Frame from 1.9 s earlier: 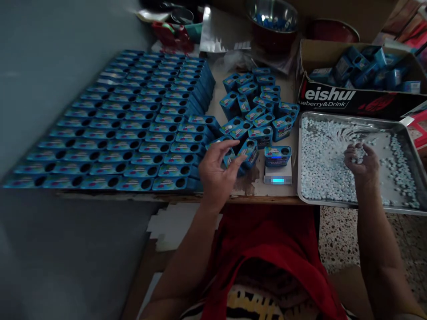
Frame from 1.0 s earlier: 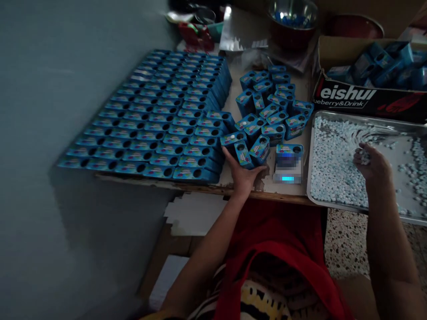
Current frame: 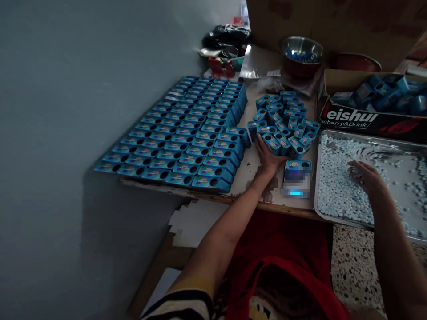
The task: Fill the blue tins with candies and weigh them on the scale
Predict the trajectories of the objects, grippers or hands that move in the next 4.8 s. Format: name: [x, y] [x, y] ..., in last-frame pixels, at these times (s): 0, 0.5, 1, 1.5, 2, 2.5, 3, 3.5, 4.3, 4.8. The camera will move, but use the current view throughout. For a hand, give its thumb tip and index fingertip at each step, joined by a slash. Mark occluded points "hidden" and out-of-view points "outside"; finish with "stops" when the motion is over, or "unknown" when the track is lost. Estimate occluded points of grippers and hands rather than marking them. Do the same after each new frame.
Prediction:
blue candy tin: [298, 169] [298, 169] [321, 171] [331, 174] [327, 172] [324, 173] [314, 160] [314, 162] [233, 109] [239, 125]
blue candy tin: hidden hidden hidden hidden hidden hidden hidden hidden [254, 120] [246, 112]
handful of white candies: [356, 173] [352, 173] [334, 176] [343, 183] hidden hidden hidden hidden hidden hidden
left hand: [290, 156]/[257, 133] [293, 152]/[265, 125] [314, 170]/[323, 165] [322, 170]/[335, 168] [317, 169]/[329, 164] [313, 170]/[326, 165] [307, 164]/[315, 158] [306, 168]/[314, 159] [234, 111]/[231, 100] [236, 126]/[242, 119]
right hand: [351, 161]/[349, 165] [345, 172]/[343, 169] [344, 162]/[334, 167] [347, 174]/[348, 174] [339, 173]/[336, 169] [332, 169]/[331, 170] [329, 164]/[327, 160] [330, 166]/[326, 165] [260, 123]/[249, 116] [255, 112]/[248, 111]

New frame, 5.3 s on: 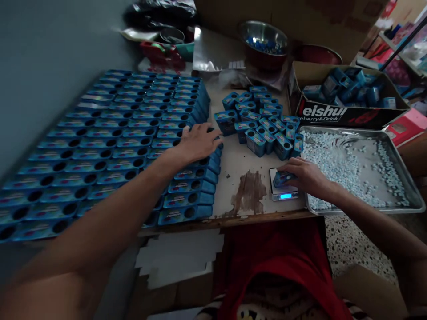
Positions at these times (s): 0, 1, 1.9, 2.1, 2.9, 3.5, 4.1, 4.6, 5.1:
blue candy tin: [284, 178] [287, 176] [325, 165] [321, 168] [287, 174] stops
handful of white candies: hidden [343, 167] [322, 178] [318, 174] [326, 174] [323, 174] [329, 174] [334, 174] [302, 161]
right hand: [285, 181]/[277, 169] [342, 157]/[342, 163] [328, 163]/[320, 163] [324, 165]/[322, 164] [321, 164]/[323, 165] [316, 166]/[314, 166] [292, 174]/[298, 166] [328, 167]/[329, 165] [292, 167]/[295, 163]

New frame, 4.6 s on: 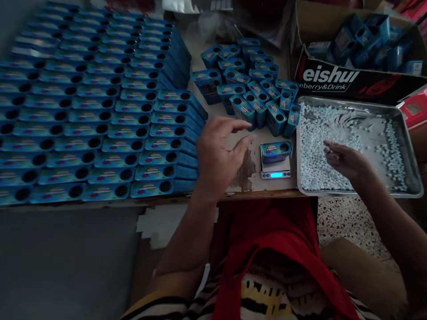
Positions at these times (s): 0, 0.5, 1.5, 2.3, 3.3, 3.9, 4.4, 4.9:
blue candy tin: [276, 152] [276, 152] [277, 151] [163, 47] [172, 63] [177, 86] stops
blue candy tin: [293, 119] [293, 119] [293, 119] [292, 135] [277, 157] [277, 157] [320, 147] [318, 143]
handful of white candies: [332, 155] [294, 136] [307, 137] hidden hidden hidden hidden hidden
left hand: [255, 135]/[253, 128] [229, 147]/[224, 137] [279, 159]/[276, 139] [172, 57]/[160, 28] [195, 77]/[185, 58] [242, 150]/[237, 124] [308, 141]/[321, 139] [310, 137]/[320, 137]
right hand: [326, 147]/[327, 144] [283, 143]/[286, 138] [296, 124]/[293, 130] [307, 134]/[302, 139] [324, 133]/[327, 137] [324, 145]/[322, 148] unknown

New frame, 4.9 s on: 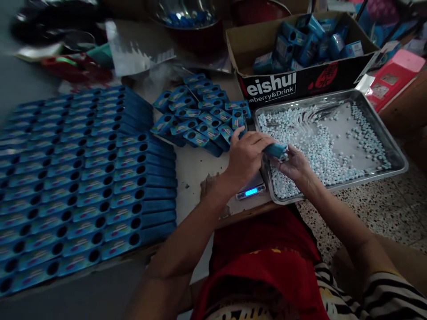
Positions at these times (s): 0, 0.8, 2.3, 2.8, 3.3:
blue candy tin: [274, 149] [237, 172] stops
left hand: [264, 147]/[274, 143] [224, 189]/[210, 175] [199, 199]/[195, 189] [197, 196]/[193, 188] [208, 195]/[194, 179]

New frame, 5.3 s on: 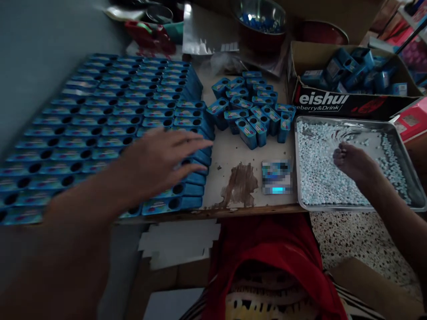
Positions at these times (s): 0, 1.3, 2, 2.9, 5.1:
left hand: [206, 167]/[213, 144] [249, 186]/[248, 168] [275, 183]/[268, 162] unknown

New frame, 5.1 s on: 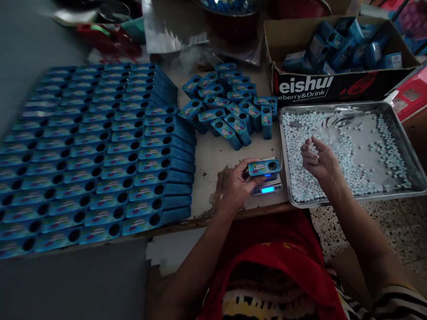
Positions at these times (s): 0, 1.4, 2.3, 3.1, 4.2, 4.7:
blue candy tin: [264, 169] [256, 171] [256, 171] [256, 171] [261, 169] [285, 159]
left hand: [266, 175]/[260, 163] [234, 181]/[228, 166] [234, 181]/[228, 167] [230, 182]/[224, 169] [260, 177]/[247, 155] [276, 163]/[291, 156]
right hand: [308, 135]/[309, 147] [265, 164]/[267, 163] [262, 171]/[266, 167] [310, 145]/[315, 144] [268, 153]/[279, 158] [300, 150]/[296, 154]

